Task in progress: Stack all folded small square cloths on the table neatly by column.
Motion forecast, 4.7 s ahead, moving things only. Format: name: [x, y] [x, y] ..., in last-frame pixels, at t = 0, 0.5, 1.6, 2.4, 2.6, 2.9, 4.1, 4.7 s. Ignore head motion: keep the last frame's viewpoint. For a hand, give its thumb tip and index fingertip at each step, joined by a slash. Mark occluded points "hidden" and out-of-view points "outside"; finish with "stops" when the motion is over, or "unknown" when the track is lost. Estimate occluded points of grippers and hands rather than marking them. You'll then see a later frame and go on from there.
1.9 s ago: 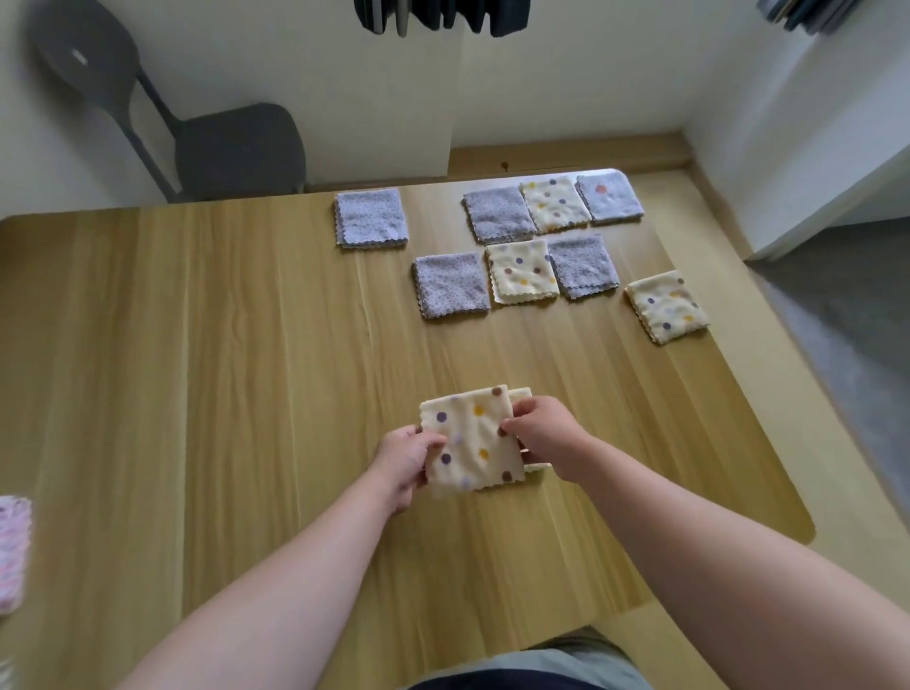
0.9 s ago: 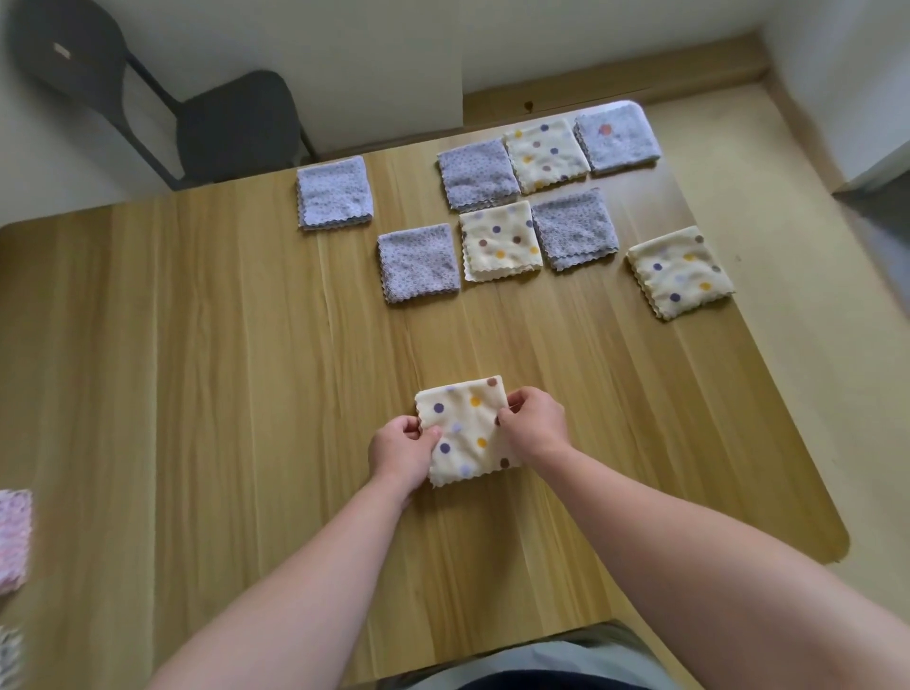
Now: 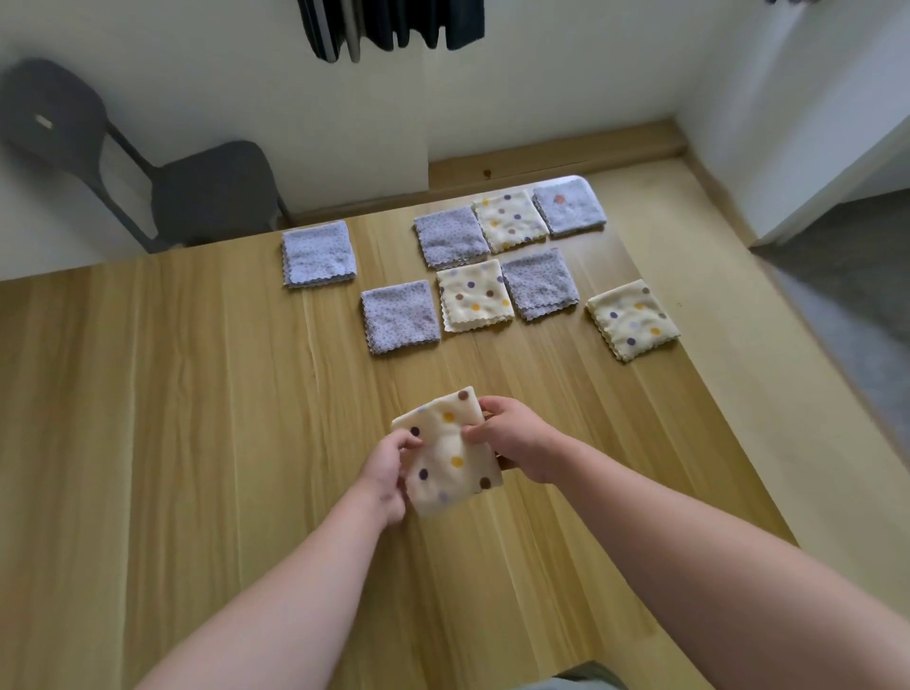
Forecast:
cream polka-dot folded cloth stack: [446, 451] [472, 380] [475, 287] [479, 260] [493, 255] [510, 259] [517, 203] [512, 205]
left hand: [427, 445]/[438, 445] [459, 365]/[467, 365] [447, 270]/[445, 250] [477, 230]/[456, 246] [487, 222]/[507, 247] [488, 229]/[506, 246] [507, 201]/[492, 205] [498, 207]/[487, 211]
right hand: [465, 431]/[454, 422] [495, 365]/[484, 348] [490, 273]/[501, 281] [498, 241]/[497, 243] [512, 235]/[513, 230] [535, 236]/[520, 230] [536, 193]/[532, 188] [525, 196]/[527, 189]

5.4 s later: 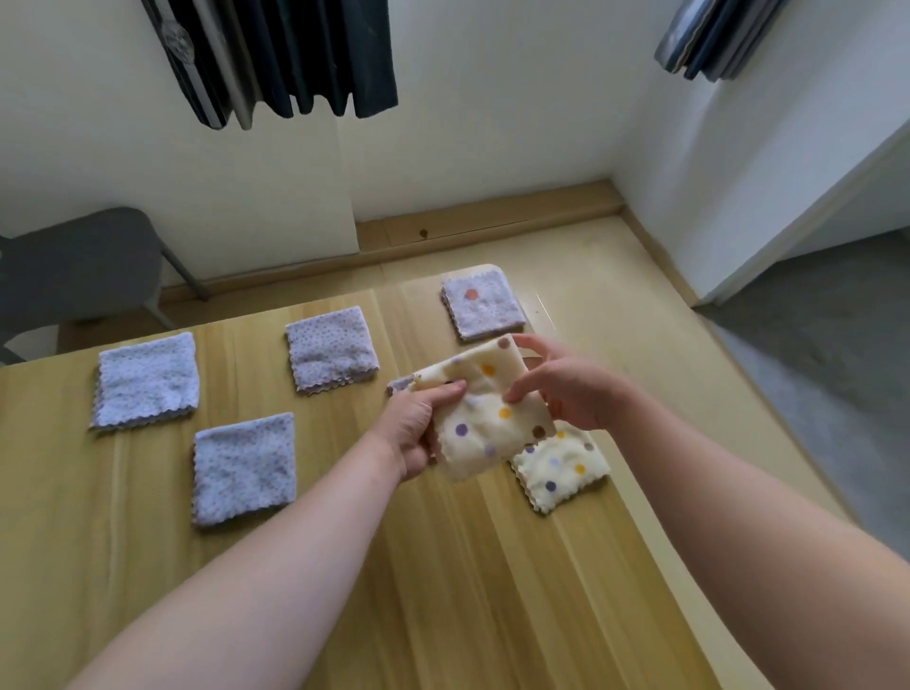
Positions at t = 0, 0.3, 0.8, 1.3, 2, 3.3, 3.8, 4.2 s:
cream polka-dot folded cloth stack: [481, 407] [547, 452] [556, 452] [549, 465] outside outside outside outside
left hand: [472, 391]/[475, 388] [532, 446]/[518, 439] [542, 440]/[519, 429] [512, 452]/[492, 421] outside/[233, 638] outside outside outside
right hand: [509, 403]/[494, 352] [578, 448]/[559, 389] [588, 444]/[579, 413] [574, 458]/[569, 438] outside/[239, 664] outside outside outside

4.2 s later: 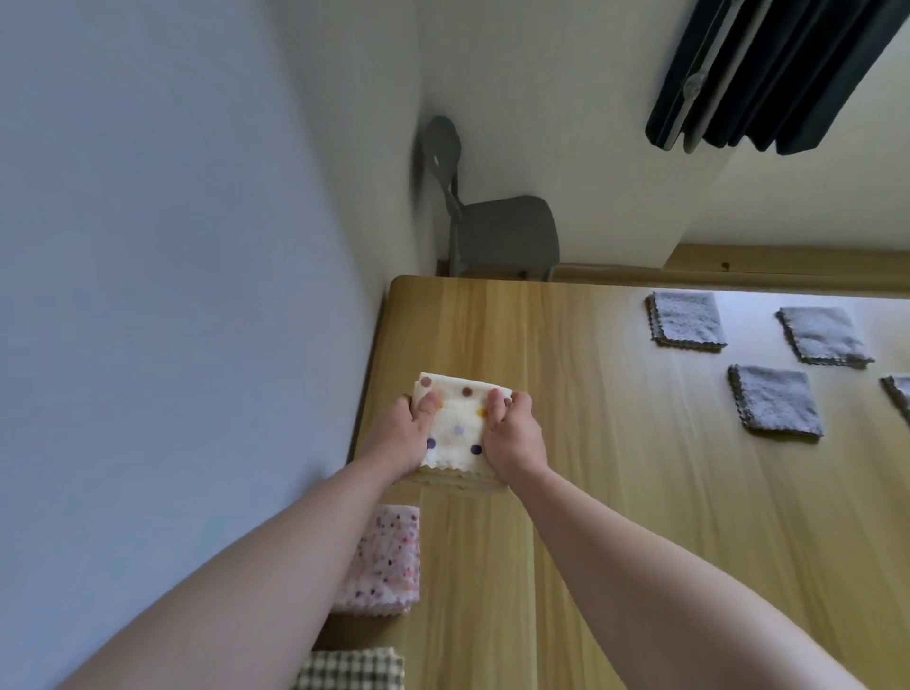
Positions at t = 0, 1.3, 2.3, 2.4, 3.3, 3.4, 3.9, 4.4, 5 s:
cream polka-dot folded cloth stack: [461, 430] [390, 420] stops
lavender speckled folded cloth: [687, 320] [687, 320] [687, 320] [687, 320] [690, 461] [698, 485] [753, 524] [854, 538] [824, 457]
left hand: [435, 388]/[427, 419] [391, 425]/[388, 380] [693, 388]/[693, 362] [700, 378]/[701, 350] [711, 501]/[702, 463] [716, 524]/[709, 492] [743, 548]/[708, 523] [899, 551]/[897, 555] [841, 451]/[845, 447]
right hand: [499, 388]/[502, 401] [440, 418]/[451, 410] [780, 403]/[771, 407] [795, 411]/[781, 413] [778, 465]/[772, 465] [760, 482]/[759, 489] [817, 537]/[807, 541] outside [908, 457]/[906, 466]

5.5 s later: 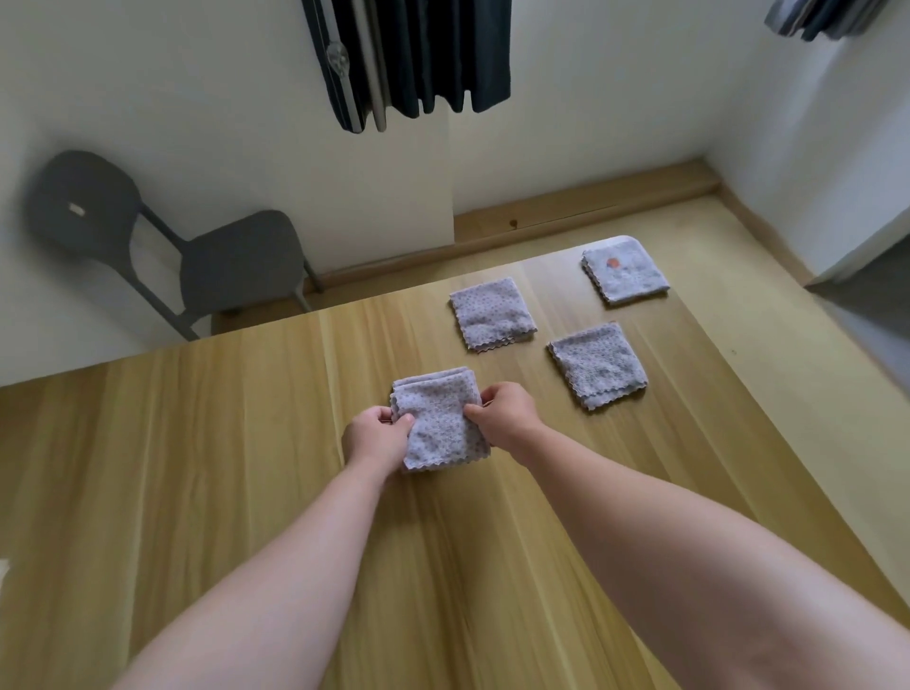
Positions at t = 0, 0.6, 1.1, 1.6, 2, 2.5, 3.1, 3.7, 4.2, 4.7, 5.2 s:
lavender speckled folded cloth: [441, 421] [434, 409] [436, 402] [489, 379] [498, 326] [490, 308] [502, 323] [574, 362] [623, 372] [605, 359] [607, 341]
left hand: [408, 414]/[404, 423] [404, 405]/[391, 414] [415, 404]/[413, 406] [470, 372]/[473, 374] [479, 329]/[474, 326] [469, 307]/[457, 313] [478, 333]/[476, 337] [557, 346]/[556, 357] [603, 364]/[592, 357] [582, 343]/[560, 349] [586, 326]/[565, 340]
right hand: [468, 403]/[473, 410] [456, 395]/[472, 399] [447, 389]/[441, 378] [515, 365]/[509, 362] [523, 313]/[517, 315] [511, 293]/[518, 305] [509, 305]/[508, 305] [602, 350]/[591, 316] [639, 348]/[641, 331] [615, 330]/[624, 325] [614, 321]/[613, 311]

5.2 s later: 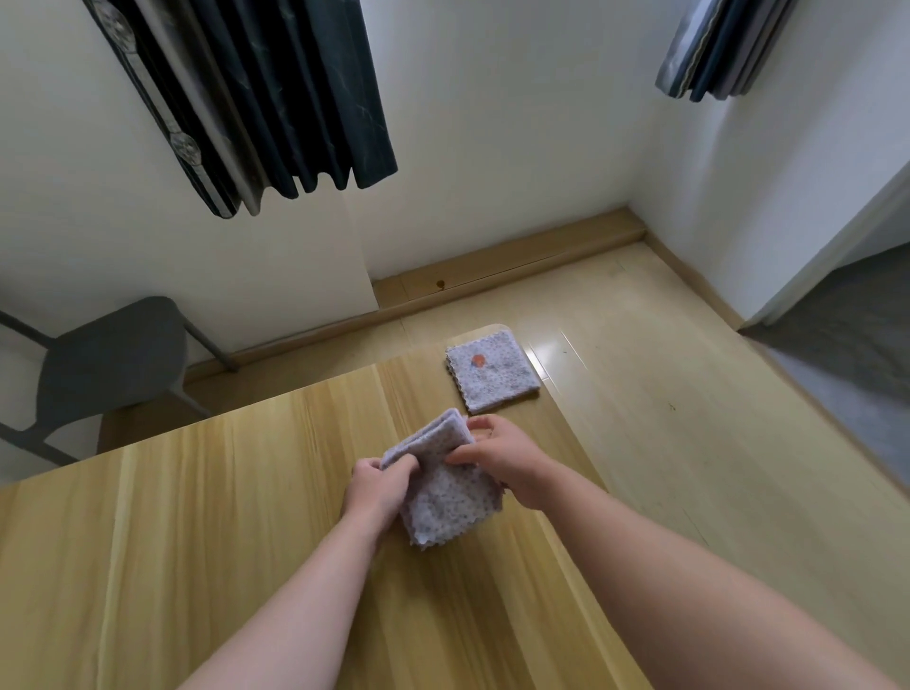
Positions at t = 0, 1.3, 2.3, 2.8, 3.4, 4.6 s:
lavender speckled folded cloth: [445, 479] [488, 368] outside hidden outside outside
left hand: [420, 461]/[405, 473] [469, 377]/[431, 331] outside unknown
right hand: [445, 459]/[456, 437] [486, 366]/[501, 366] outside unknown

